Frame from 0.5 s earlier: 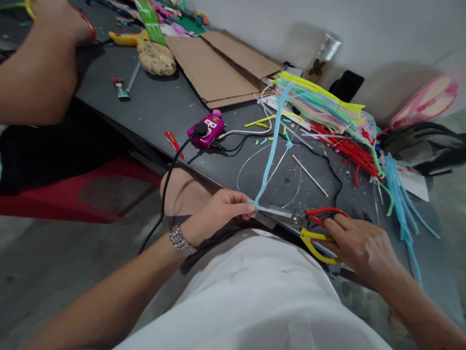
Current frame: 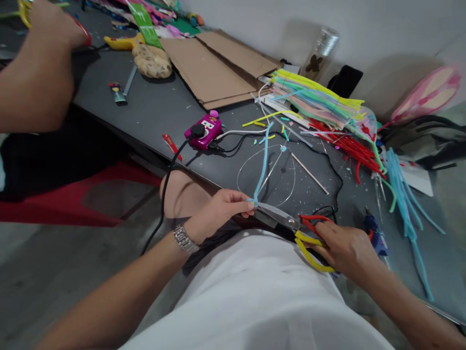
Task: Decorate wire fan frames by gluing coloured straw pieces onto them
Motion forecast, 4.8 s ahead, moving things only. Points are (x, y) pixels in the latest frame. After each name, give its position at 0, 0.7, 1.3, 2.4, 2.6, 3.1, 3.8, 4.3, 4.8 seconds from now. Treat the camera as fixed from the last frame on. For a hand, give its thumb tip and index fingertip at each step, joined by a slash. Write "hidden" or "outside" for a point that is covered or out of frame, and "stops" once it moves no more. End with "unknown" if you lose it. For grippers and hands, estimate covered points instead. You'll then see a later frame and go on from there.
scissors with red and yellow handles: (300, 227) (378, 197) (378, 196) (382, 200) stops
wire fan frame: (267, 176) (262, 181) (274, 187) (277, 176) (290, 162) (340, 124) (341, 160) (327, 171) (340, 170)
light blue pipe cleaner: (265, 162) (252, 170) (260, 177) (309, 218) (311, 192) (440, 154) (429, 157) (377, 170) (390, 182)
left hand: (259, 205)/(254, 211) (260, 208)/(251, 216) (271, 218)/(261, 224) (273, 198)/(268, 206) (294, 178)/(285, 190) (333, 120)/(300, 101) (381, 95)/(348, 106) (370, 113)/(343, 128) (349, 128)/(328, 135)
right hand: (307, 241)/(320, 241) (382, 205)/(390, 209) (374, 190)/(372, 193) (298, 202)/(293, 195) (306, 177)/(297, 175) (455, 87)/(396, 119) (407, 117)/(370, 142) (354, 164)/(324, 153) (388, 134)/(373, 146)

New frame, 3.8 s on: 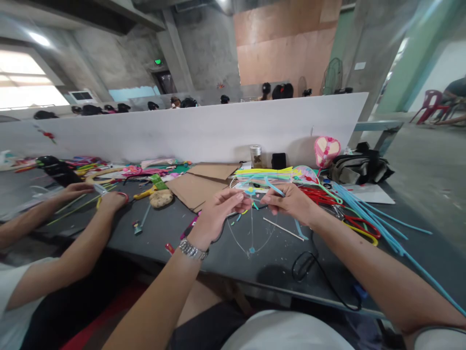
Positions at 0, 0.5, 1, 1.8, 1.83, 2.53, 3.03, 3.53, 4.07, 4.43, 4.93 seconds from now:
wire fan frame: (251, 224) (253, 231) (270, 224) (271, 221) (271, 221) (265, 227) (269, 222) (266, 221) (262, 219) stops
light blue pipe cleaner: (288, 205) (284, 217) (305, 218) (302, 215) (301, 216) (348, 201) (318, 201) (297, 208) (289, 209) (289, 210) (286, 210)
left hand: (245, 195)/(247, 196) (250, 200)/(250, 206) (254, 204)/(255, 207) (260, 199)/(257, 205) (259, 199)/(257, 205) (255, 201)/(254, 205) (267, 197)/(265, 199) (263, 198)/(264, 200) (258, 194)/(259, 201) (257, 195)/(256, 204) (254, 194)/(255, 200)
right hand: (259, 199)/(267, 206) (263, 222)/(257, 218) (280, 195)/(287, 200) (277, 200)/(276, 202) (277, 199)/(274, 202) (327, 176)/(335, 185) (298, 191)/(301, 200) (273, 205)/(273, 210) (263, 204)/(263, 208) (263, 207)/(262, 211) (265, 202)/(264, 209)

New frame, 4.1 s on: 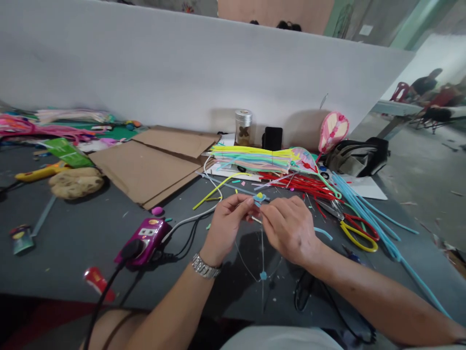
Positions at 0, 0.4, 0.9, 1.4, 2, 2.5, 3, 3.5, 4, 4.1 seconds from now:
wire fan frame: (262, 241) (261, 242) (265, 242) (264, 265) (254, 310) (248, 309) outside (296, 346) (295, 337) (294, 333)
light blue pipe cleaner: (306, 226) (308, 230) (303, 231) (259, 230) (299, 324) (278, 262) (296, 315) outside (321, 315) (319, 312)
left hand: (258, 199)/(256, 206) (256, 202)/(253, 214) (252, 200)/(251, 206) (248, 219)/(249, 215) (253, 275)/(251, 247) (238, 265)/(233, 259) (301, 329)/(280, 314) (297, 313)/(282, 293) (287, 301)/(277, 296) (290, 302)/(277, 292)
right hand: (264, 213)/(263, 219) (264, 219)/(262, 225) (270, 215)/(266, 224) (262, 239)/(260, 244) (274, 261)/(272, 255) (286, 268)/(284, 271) (302, 313)/(299, 318) (301, 309)/(302, 323) (299, 296)/(302, 309) (296, 292)/(301, 307)

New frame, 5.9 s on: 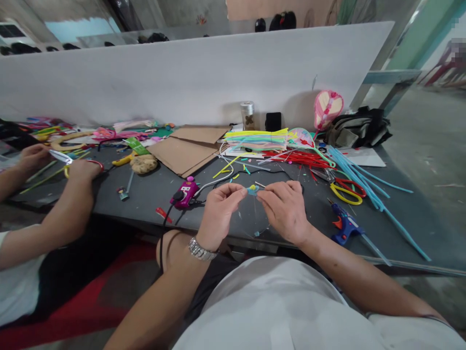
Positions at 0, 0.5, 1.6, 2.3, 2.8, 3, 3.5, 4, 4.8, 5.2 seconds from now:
wire fan frame: (256, 212) (254, 212) (251, 215) (247, 203) (249, 210) (248, 213) (246, 217) (245, 217) (244, 215) (244, 213)
left hand: (249, 190)/(245, 196) (250, 190)/(245, 196) (249, 187)/(244, 191) (236, 185)/(231, 181) (257, 191)/(257, 195) (255, 192)/(255, 196) (253, 194)/(248, 202) (253, 196)/(249, 201) (251, 201)/(250, 208) (252, 202)/(251, 206)
right hand: (261, 196)/(258, 198) (262, 197)/(253, 197) (259, 189)/(256, 191) (256, 186)/(260, 189) (256, 191)/(259, 194) (260, 194)/(259, 197) (260, 196)/(260, 200) (261, 200)/(261, 207) (262, 201)/(259, 202) (257, 201)/(252, 198)

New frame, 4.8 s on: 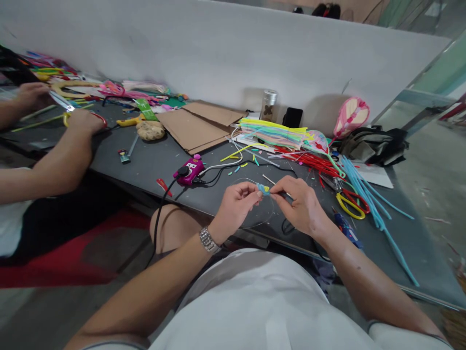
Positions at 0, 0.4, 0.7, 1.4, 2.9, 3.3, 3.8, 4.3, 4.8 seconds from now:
light blue pipe cleaner: (264, 191) (264, 190) (294, 219) (294, 223) (301, 218) (300, 216) (289, 205) (264, 193) (257, 189)
right hand: (274, 195)/(271, 196) (269, 194)/(265, 190) (268, 195)/(263, 188) (267, 191)/(264, 182) (270, 196)/(269, 197) (270, 198)/(267, 201) (263, 191)/(258, 188) (259, 191)/(254, 190) (263, 188)/(257, 186)

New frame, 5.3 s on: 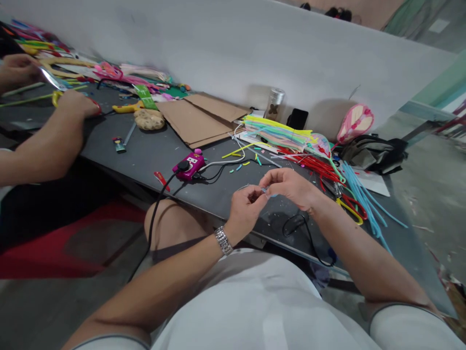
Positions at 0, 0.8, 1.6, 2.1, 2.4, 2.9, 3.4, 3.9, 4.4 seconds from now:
wire fan frame: (258, 202) (256, 199) (255, 193) stops
left hand: (270, 194)/(265, 203) (270, 192)/(267, 197) (269, 188)/(267, 195) (272, 190)/(266, 199) (270, 191)/(265, 197) (269, 190)/(267, 195) (272, 189)/(269, 195) stops
right hand: (265, 194)/(263, 189) (268, 189)/(259, 186) (268, 181)/(260, 179) (270, 189)/(262, 178) (272, 190)/(262, 188) (261, 185)/(262, 181) (269, 184)/(264, 181) (269, 184)/(268, 186) (268, 184)/(269, 186)

